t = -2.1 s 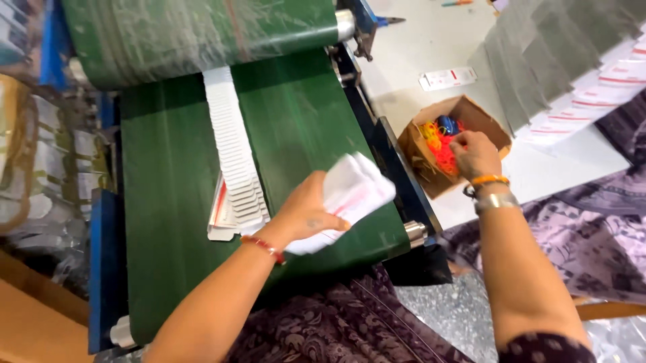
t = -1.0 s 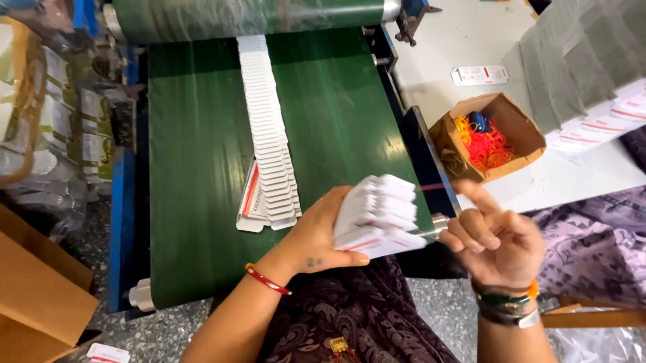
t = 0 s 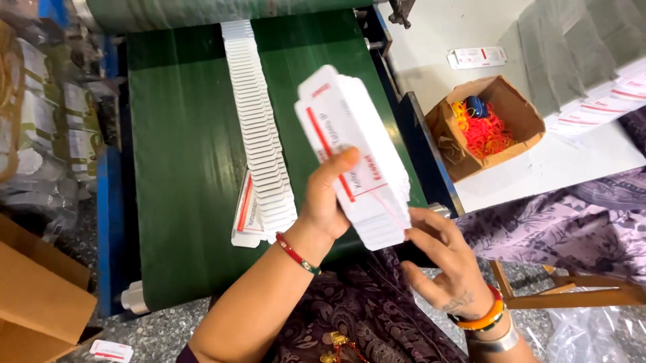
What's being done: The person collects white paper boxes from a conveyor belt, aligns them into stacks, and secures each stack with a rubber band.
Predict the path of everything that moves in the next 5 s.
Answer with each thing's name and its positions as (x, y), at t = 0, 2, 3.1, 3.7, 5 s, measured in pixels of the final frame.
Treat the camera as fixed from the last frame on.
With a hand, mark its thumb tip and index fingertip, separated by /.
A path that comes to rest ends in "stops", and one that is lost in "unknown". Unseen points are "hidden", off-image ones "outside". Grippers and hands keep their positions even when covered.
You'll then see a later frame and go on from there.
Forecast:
stack of white paper boxes: (355, 156) hidden (509, 186) stops
stack of white paper boxes: (258, 131) (261, 156) (269, 147) (280, 112) (301, 163)
left hand: (346, 151)/(369, 143) (241, 244)/(240, 224) (250, 149)/(260, 150) (252, 72)/(264, 77) (292, 191)/(269, 121)

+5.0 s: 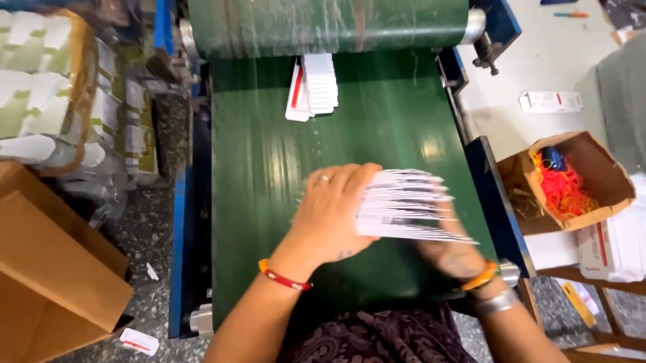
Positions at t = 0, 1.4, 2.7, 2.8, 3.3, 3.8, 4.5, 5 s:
stack of white paper boxes: (389, 204) (336, 213) (339, 236) (337, 237) (321, 241) (326, 220) (348, 226) (358, 240)
left hand: (378, 233)/(369, 163) (343, 257)/(343, 196) (343, 270)/(342, 204) (343, 270)/(345, 201) (325, 265)/(304, 195) (302, 228)/(296, 176) (334, 250)/(337, 191) unknown
right hand: (420, 244)/(424, 184) (356, 178)/(346, 173) (364, 208)/(355, 199) (372, 214)/(361, 202) (355, 265)/(341, 212) (353, 250)/(343, 190) (360, 260)/(378, 182) (549, 176)/(551, 170)

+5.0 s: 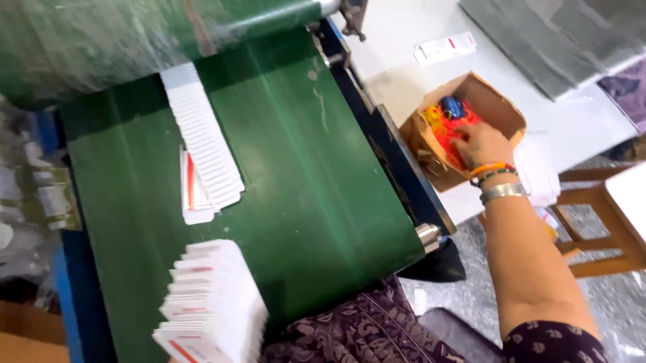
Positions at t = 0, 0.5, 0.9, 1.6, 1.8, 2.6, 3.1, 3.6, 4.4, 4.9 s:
stack of white paper boxes: (267, 265) (280, 277) (289, 287) (301, 241) (306, 220) (347, 227) (347, 229) (350, 224) (433, 199) (491, 182)
few flat white boxes with red stripe: (193, 187) (193, 187) (193, 187) (193, 187) (193, 187) (193, 187) (193, 187) (193, 187) (193, 187) (163, 320)
red rubber band: hidden (356, 239) (348, 254) (325, 301) (314, 285) hidden hidden hidden hidden hidden
right hand: (456, 138)/(457, 131) (366, 236)/(363, 224) (331, 274)/(325, 257) outside/(319, 289) outside/(311, 305) (415, 225)/(420, 183) (374, 252)/(377, 189) (356, 268)/(358, 190) unknown

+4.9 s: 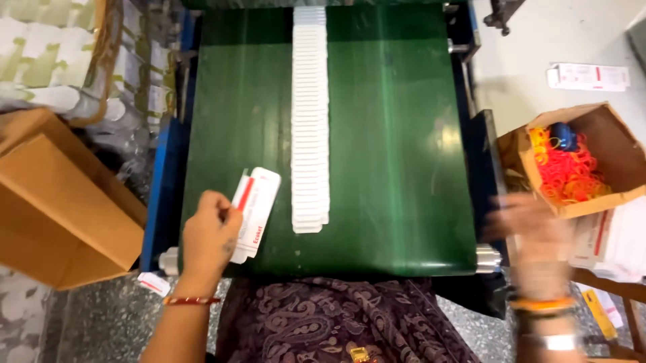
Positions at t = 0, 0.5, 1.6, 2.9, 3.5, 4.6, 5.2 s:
stack of white paper boxes: (310, 119) (310, 119) (310, 119) (329, 72) (334, 112) (345, 199) (313, 186)
few flat white boxes with red stripe: (253, 214) (270, 249) (359, 228) hidden hidden hidden hidden
left hand: (241, 206)/(233, 206) (282, 227)/(288, 220) (287, 190)/(301, 199) (321, 45)/(331, 54) (335, 87)/(328, 75) (341, 217)/(361, 166) (322, 225)/(336, 147)
right hand: (517, 229)/(511, 225) (308, 240)/(304, 217) (382, 231)/(389, 213) (361, 40)/(328, 53) (356, 93)/(344, 91) (421, 222)/(448, 166) (337, 225)/(350, 162)

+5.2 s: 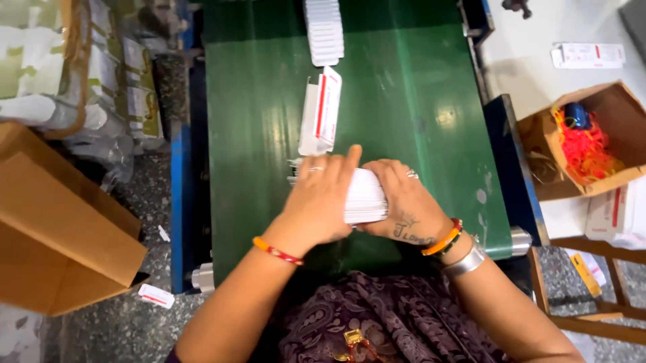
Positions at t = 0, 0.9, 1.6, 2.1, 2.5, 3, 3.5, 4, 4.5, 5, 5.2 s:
stack of white paper boxes: (353, 194) (343, 204) (335, 207) (344, 202) (363, 191) (369, 192) (358, 187) (348, 237) (367, 246) (378, 245) (378, 224)
few flat white boxes with red stripe: (321, 111) (326, 124) (325, 137) hidden hidden hidden hidden hidden hidden hidden hidden
red rubber band: hidden hidden hidden hidden hidden hidden hidden hidden (408, 221) (451, 185) (414, 195)
left hand: (347, 228)/(352, 148) (309, 133)/(316, 118) (305, 133)/(302, 127) (344, 167)/(347, 161) (363, 229)/(352, 155) (347, 224)/(355, 164) (357, 223)/(339, 165) (328, 274)/(354, 238) (335, 284)/(385, 242) (362, 294)/(357, 207) (369, 256)/(349, 186)
right hand: (364, 227)/(368, 162) (379, 221)/(352, 170) (371, 227)/(340, 175) (372, 226)/(349, 164) (379, 223)/(370, 157) (378, 233)/(406, 154) (553, 151)/(556, 146) (534, 148)/(535, 147) (410, 222)/(403, 220) (568, 241)/(483, 181) (490, 328)/(433, 215)

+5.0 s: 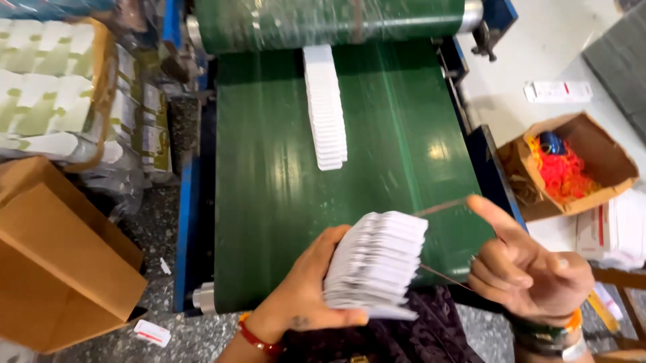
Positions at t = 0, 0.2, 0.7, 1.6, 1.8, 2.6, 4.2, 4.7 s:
stack of white paper boxes: (376, 264) (374, 244) (345, 198) (406, 215) (404, 210) (408, 222) hidden hidden
red rubber band: (442, 210) (407, 216) hidden hidden hidden hidden hidden hidden
left hand: (362, 317)/(356, 231) (368, 279)/(348, 211) (347, 215)/(359, 184) (385, 222)/(352, 176) (398, 221)/(367, 173) (420, 255)/(407, 186) outside unknown
right hand: (553, 259)/(471, 206) (485, 343)/(426, 235) (410, 322)/(393, 284) (461, 204)/(459, 170) (439, 226)/(441, 179) (412, 257)/(418, 190) (536, 181)/(546, 182) (535, 180)/(537, 178)

